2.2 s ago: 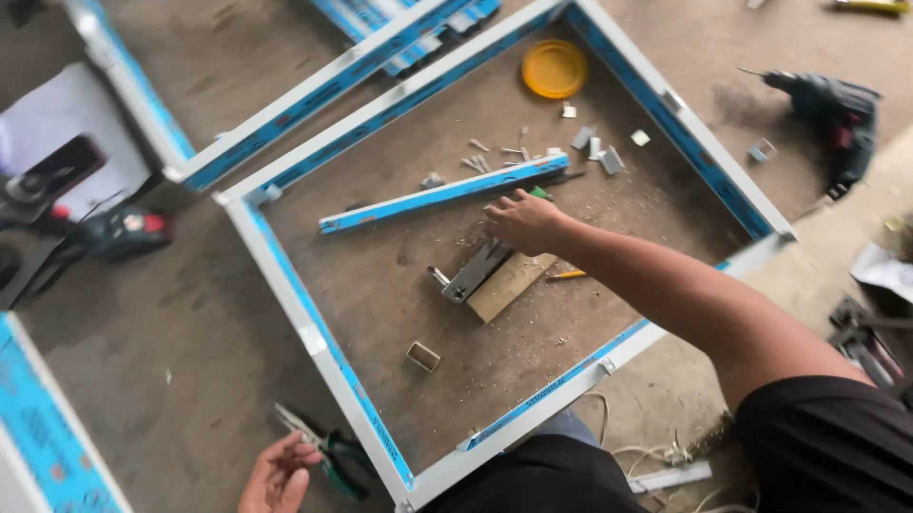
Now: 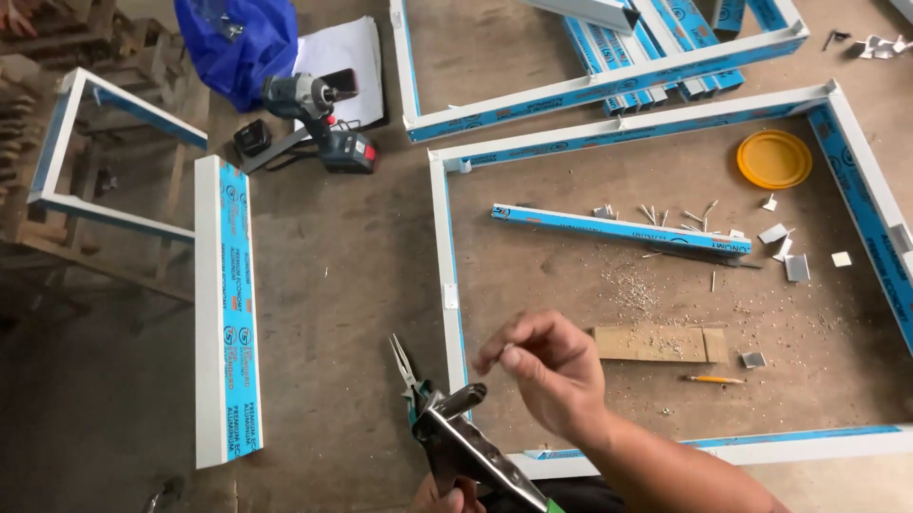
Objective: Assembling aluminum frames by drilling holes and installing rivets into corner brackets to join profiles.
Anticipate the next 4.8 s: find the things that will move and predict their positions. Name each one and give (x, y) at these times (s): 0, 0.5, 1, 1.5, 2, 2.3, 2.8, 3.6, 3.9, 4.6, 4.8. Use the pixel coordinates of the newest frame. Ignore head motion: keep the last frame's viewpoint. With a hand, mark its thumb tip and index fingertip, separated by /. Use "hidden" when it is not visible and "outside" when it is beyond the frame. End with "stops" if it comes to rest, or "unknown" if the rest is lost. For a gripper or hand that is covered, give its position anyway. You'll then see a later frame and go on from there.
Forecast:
hand rivet gun with green and black handles: (478, 456) (463, 448) (530, 391) (667, 487) (529, 372) (496, 346) (508, 352) (480, 337) stops
small blind rivet: (494, 365) (463, 375) (592, 381) (688, 385) (509, 304) (463, 290) (478, 307) hidden hidden hidden hidden
left hand: (459, 484)/(472, 486) (441, 475)/(465, 448) (499, 439)/(529, 428) (437, 323)/(435, 279) (444, 313)/(437, 286) (434, 304)/(432, 279) (423, 294)/(426, 277) (443, 315)/(443, 285) stops
right hand: (510, 354)/(512, 342) (470, 374)/(477, 364) (500, 462)/(513, 403) (660, 484)/(618, 453) (522, 394)/(516, 357) (494, 373)/(483, 346) (498, 381)/(497, 353) (477, 362)/(466, 350) (475, 362)/(468, 348) stops

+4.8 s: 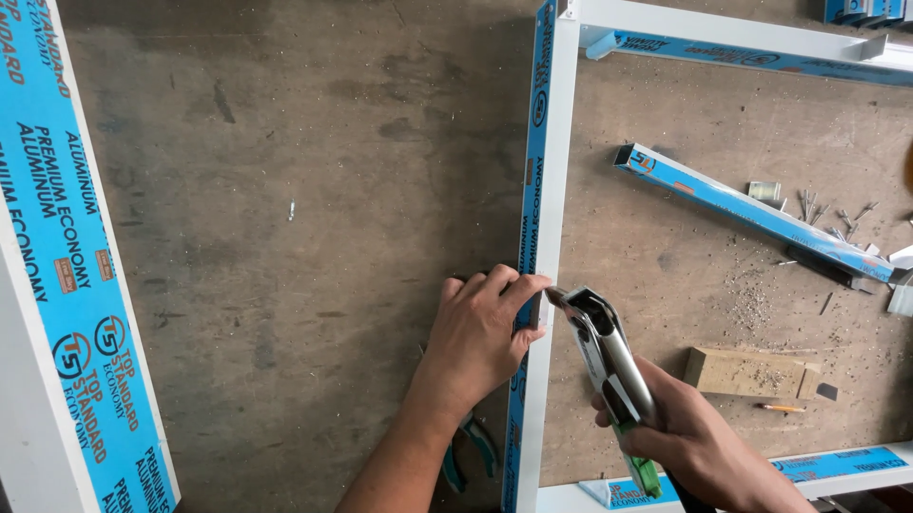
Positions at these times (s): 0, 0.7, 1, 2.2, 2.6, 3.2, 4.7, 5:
hand rivet gun with green and black handles: (622, 389) (623, 377) (627, 373) (625, 376) (620, 375) (631, 367) (631, 361) (633, 355)
right hand: (627, 444)/(592, 395) (637, 425)/(601, 396) (650, 420)/(643, 392) (627, 400)/(618, 382) (627, 421)/(608, 384) (611, 382)/(624, 375) (599, 371)/(629, 377) (600, 365)/(623, 370)

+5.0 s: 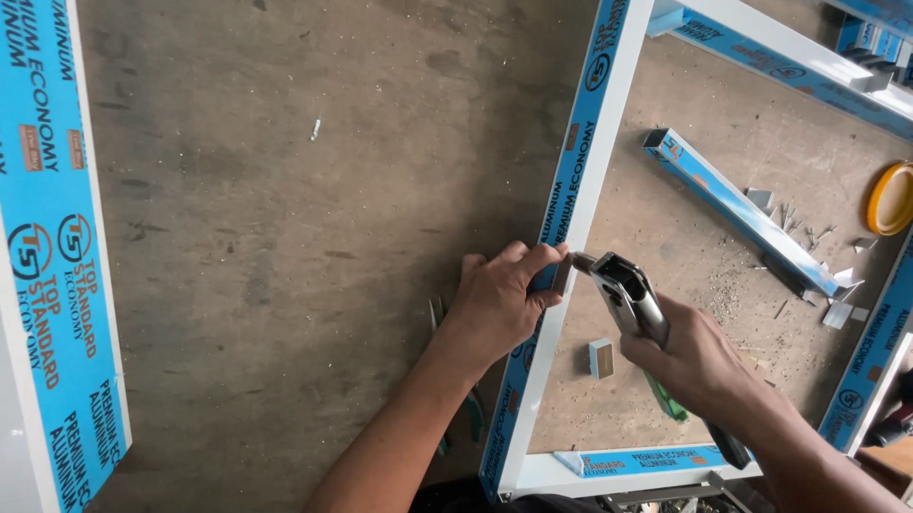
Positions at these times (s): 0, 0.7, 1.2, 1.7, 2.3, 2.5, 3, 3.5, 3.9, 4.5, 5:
hand rivet gun with green and black handles: (646, 328) (637, 311) (644, 310) (635, 331) (651, 339) (655, 337) (643, 315) stops
left hand: (555, 294)/(564, 255) (555, 293)/(564, 264) (558, 295)/(564, 261) (561, 295)/(561, 265) (559, 291)/(566, 258) (561, 294)/(566, 259) (561, 297)/(567, 255) (563, 295)/(566, 260) (559, 291)/(566, 268) (556, 299)/(560, 288) (559, 296)/(566, 281)
right hand: (613, 335)/(633, 342) (603, 320)/(642, 346) (606, 318)/(636, 337) (636, 361)/(636, 355) (658, 379)/(641, 361) (646, 360)/(639, 354) (615, 327)/(641, 341) (626, 343)/(639, 343) (651, 345)/(646, 341) (622, 328)/(641, 339) (626, 330)/(646, 344)

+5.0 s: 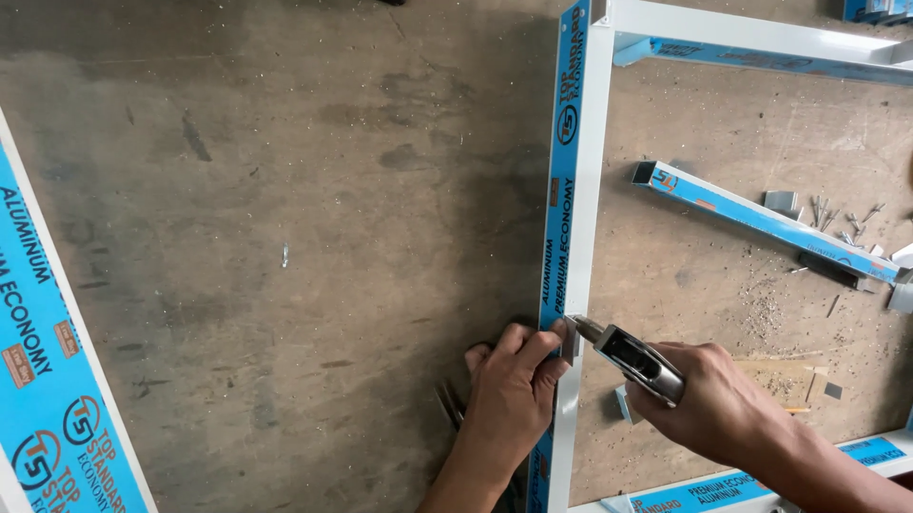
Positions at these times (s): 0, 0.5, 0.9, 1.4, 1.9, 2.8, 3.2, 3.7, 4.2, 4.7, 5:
hand rivet gun with green and black handles: (656, 378) (652, 375) (668, 391) (667, 390) (663, 395) (653, 369) (658, 372) outside (367, 440) (360, 451) (360, 451)
short rectangular aluminum tube offcut: (628, 403) (628, 403) (628, 403) (628, 403) (628, 403) (628, 403) (628, 403) (628, 403) (635, 400) (590, 369) (585, 340)
left hand: (562, 363)/(566, 346) (565, 363)/(566, 334) (563, 363)/(565, 337) (564, 363)/(564, 322) (562, 369)/(560, 339) (562, 361)/(567, 343) (570, 362)/(559, 334) outside (365, 497)/(359, 478) (531, 425)/(534, 388) (522, 398)/(524, 362)
right hand: (641, 388)/(665, 404) (642, 391)/(661, 404) (700, 424)/(678, 415) (672, 429)/(682, 415) (687, 447)/(650, 416) (631, 391)/(664, 408) (627, 399)/(661, 419) outside (635, 425)/(622, 384) (590, 407)/(593, 347) (579, 372)/(574, 317)

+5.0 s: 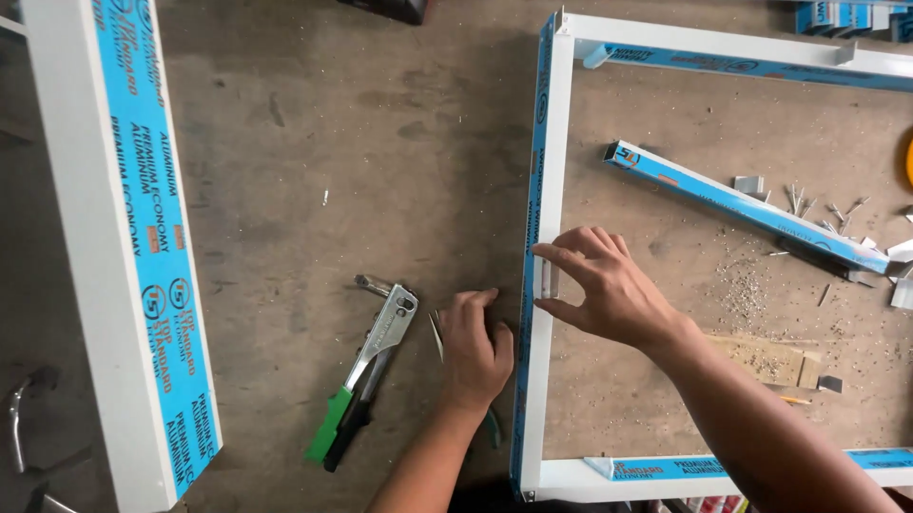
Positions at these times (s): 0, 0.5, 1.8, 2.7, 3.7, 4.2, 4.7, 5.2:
left hand: (494, 323)/(497, 292) (494, 319)/(494, 287) (545, 295)/(540, 286) (515, 294)/(547, 284) (517, 283)/(540, 296) (503, 304)/(515, 280) (516, 316)/(534, 289) (514, 316)/(510, 284)

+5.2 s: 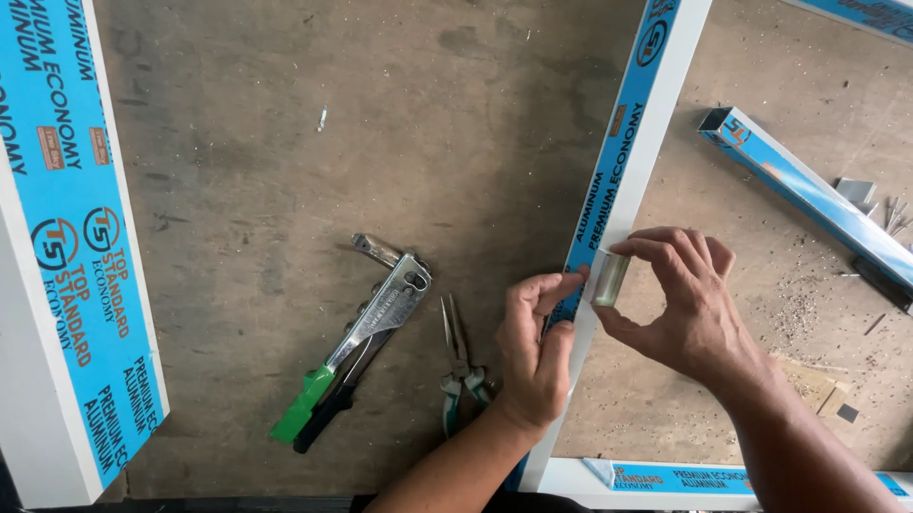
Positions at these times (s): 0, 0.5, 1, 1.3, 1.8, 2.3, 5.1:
left hand: (560, 322)/(562, 281) (571, 320)/(569, 281) (582, 315)/(572, 273) (584, 320)/(575, 276) (571, 319)/(561, 280) (567, 317)/(559, 282) unknown

